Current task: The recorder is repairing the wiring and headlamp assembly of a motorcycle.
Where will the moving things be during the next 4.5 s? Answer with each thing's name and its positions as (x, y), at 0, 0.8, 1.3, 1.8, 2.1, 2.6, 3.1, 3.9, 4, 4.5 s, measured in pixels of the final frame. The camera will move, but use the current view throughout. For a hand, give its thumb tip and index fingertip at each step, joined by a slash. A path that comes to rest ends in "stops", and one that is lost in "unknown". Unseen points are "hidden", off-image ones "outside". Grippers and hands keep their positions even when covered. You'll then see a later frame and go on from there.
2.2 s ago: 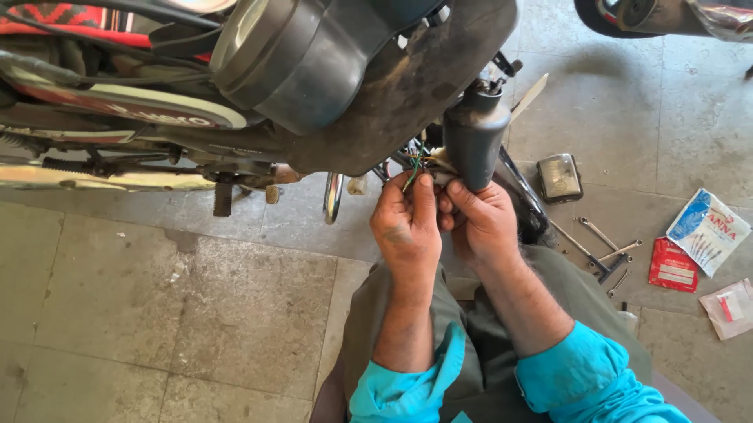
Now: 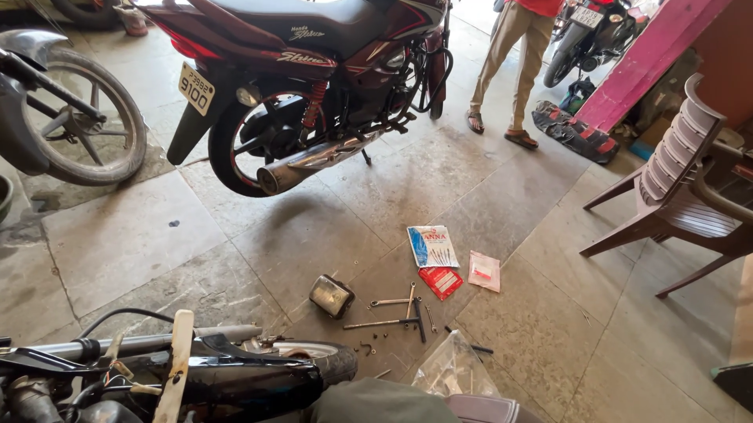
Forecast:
black rubber wiring boot with harness: hidden hidden (138, 386) (126, 398) (126, 393) (136, 382) (133, 391) (146, 386) (149, 383) (127, 412)

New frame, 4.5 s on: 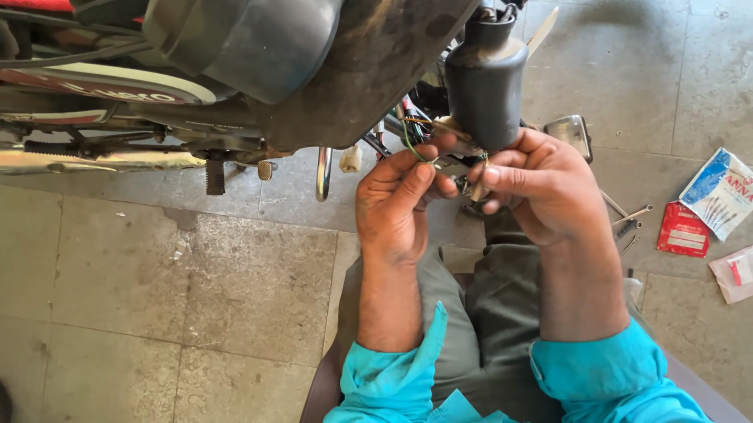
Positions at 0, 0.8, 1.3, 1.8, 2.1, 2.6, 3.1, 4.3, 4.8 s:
black rubber wiring boot with harness: (485, 92) (478, 85) (474, 83) (477, 84) (472, 86) (469, 86) (468, 87) (486, 83) (499, 75)
green wire with bullet terminal: (413, 146) (411, 140) (406, 140) (406, 140) (403, 139) (406, 139) (402, 146) (415, 139) (425, 129)
left hand: (424, 169)/(430, 151) (425, 154)/(424, 141) (420, 155)/(420, 142) (420, 152)/(424, 147) (418, 154)/(422, 160) (421, 155)/(427, 159) (396, 154)/(402, 146) (414, 157)/(414, 140) (345, 158)/(337, 133)
right hand: (491, 169)/(484, 147) (471, 148)/(463, 143) (463, 150)/(452, 148) (459, 154)/(446, 151) (454, 158)/(446, 161) (451, 158)/(443, 159) (478, 146)/(459, 157) (491, 153)/(495, 140) (512, 146)/(506, 140)

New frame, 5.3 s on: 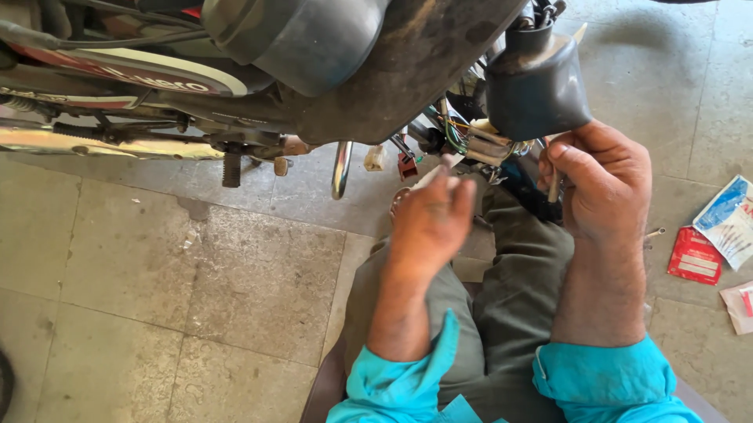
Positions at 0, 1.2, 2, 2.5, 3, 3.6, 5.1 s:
black rubber wiring boot with harness: (535, 88) (528, 91) (517, 95) (521, 95) (514, 97) (513, 98) (521, 87)
red socket connector with wires: (407, 167) (414, 162) (439, 174) (429, 200) (421, 175) (398, 147) (408, 129)
red wire with clear sleeve: (553, 181) (536, 186) (519, 184) (521, 186) (509, 189) (498, 193) (487, 160)
left hand: (467, 185)/(456, 163) (423, 179)/(407, 138) (432, 172)/(443, 167) (460, 222)/(463, 201) (469, 213)/(469, 186) (464, 192)/(462, 167) (456, 170)/(445, 161)
right hand: (562, 147)/(549, 127) (546, 152)/(535, 124) (541, 162)/(520, 151) (545, 163)/(526, 144) (536, 169)/(522, 151) (525, 178)/(512, 150) (508, 160)/(519, 128)

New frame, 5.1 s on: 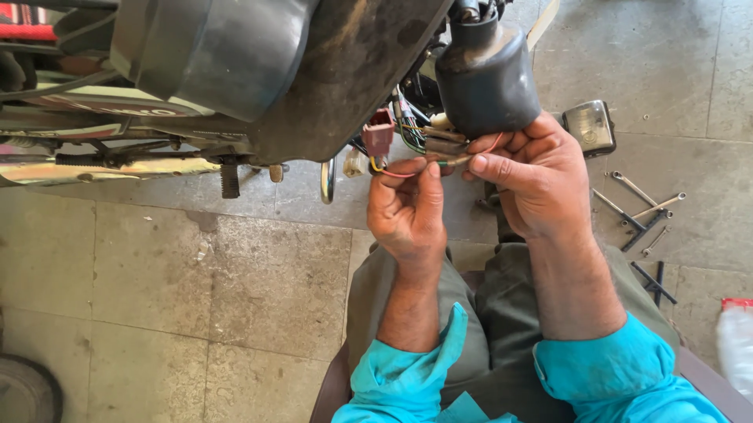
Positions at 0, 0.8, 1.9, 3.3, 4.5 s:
black rubber wiring boot with harness: (487, 80) (484, 84) (472, 90) (483, 88) (478, 95)
red socket connector with wires: (378, 134) (374, 143) (370, 155) (391, 162) (391, 161)
red wire with clear sleeve: (461, 159) (450, 160) (440, 170) (446, 177) (458, 176)
left hand: (431, 171)/(420, 163) (428, 169)/(416, 153) (423, 174)/(423, 164) (467, 171)/(466, 149) (424, 181)/(398, 131)
right hand: (481, 157)/(492, 122) (463, 162)/(478, 125) (454, 170)/(468, 118) (528, 161)/(513, 143) (489, 174)/(480, 161)

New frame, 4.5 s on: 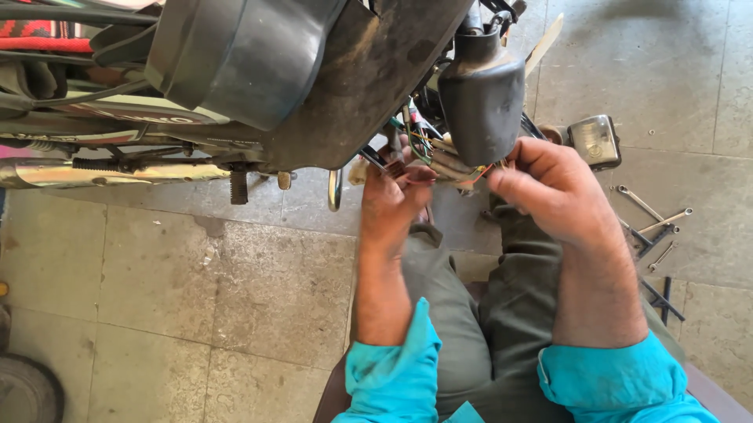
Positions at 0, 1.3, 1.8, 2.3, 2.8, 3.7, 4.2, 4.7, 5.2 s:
black rubber wiring boot with harness: (481, 106) (464, 99) (469, 87) (482, 89) (480, 92) (477, 93) (473, 96) (465, 103) (451, 95)
red socket connector with wires: (397, 168) (432, 184) (432, 190) (434, 180) (435, 171) (435, 173) (433, 168) (432, 175) (415, 171)
red plug connector: hidden (478, 186) (462, 177) (451, 163) (448, 159) (448, 163) (444, 161) (439, 164) (433, 166)
left hand: (429, 187)/(404, 140) (419, 191)/(414, 164) (433, 196)/(427, 174) (446, 186)/(435, 166) (443, 177)/(434, 159) (440, 180)/(430, 161) (442, 173)/(433, 160) (435, 178)/(427, 164) (426, 178)/(416, 163)
right hand: (492, 181)/(483, 169) (500, 162)/(476, 191) (489, 166)/(460, 170) (479, 155)/(456, 153) (472, 154)/(449, 143) (475, 160)/(453, 149) (466, 164)/(447, 168) (450, 175)/(431, 161) (539, 173)/(513, 174)

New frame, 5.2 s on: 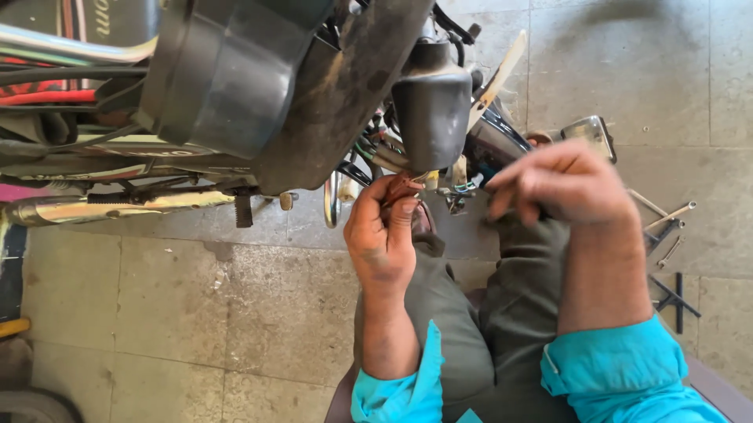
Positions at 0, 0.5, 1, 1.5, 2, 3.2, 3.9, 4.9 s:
black rubber wiring boot with harness: (431, 113) (431, 113) (440, 111) (451, 117) (503, 98) (477, 99) (465, 112) (466, 112)
red socket connector with wires: (400, 188) (418, 189) (411, 185) (415, 188) hidden (402, 200) (402, 200) hidden
red plug connector: (413, 183) (432, 183) (425, 179) (427, 185) hidden (415, 196) (415, 196) hidden
white socket connector: (348, 189) (348, 189) (348, 189) (348, 189) (348, 189) (367, 183) (393, 207) (421, 177)
white plug connector: hidden hidden hidden hidden hidden (492, 189) (484, 198) (459, 186)
left hand: (414, 193)/(405, 179) (424, 195)/(409, 176) (419, 192)/(399, 172) (439, 191)/(413, 165) (531, 228)/(479, 166) (381, 195)/(365, 157) (377, 196)/(392, 184) (409, 186)/(422, 158)
right hand: (523, 181)/(499, 184) (466, 191)/(465, 142) (449, 204)/(449, 180) (481, 189)/(467, 176) (513, 153)/(504, 148) (503, 175)/(485, 173) (495, 167)/(469, 190) (478, 173)/(458, 171)

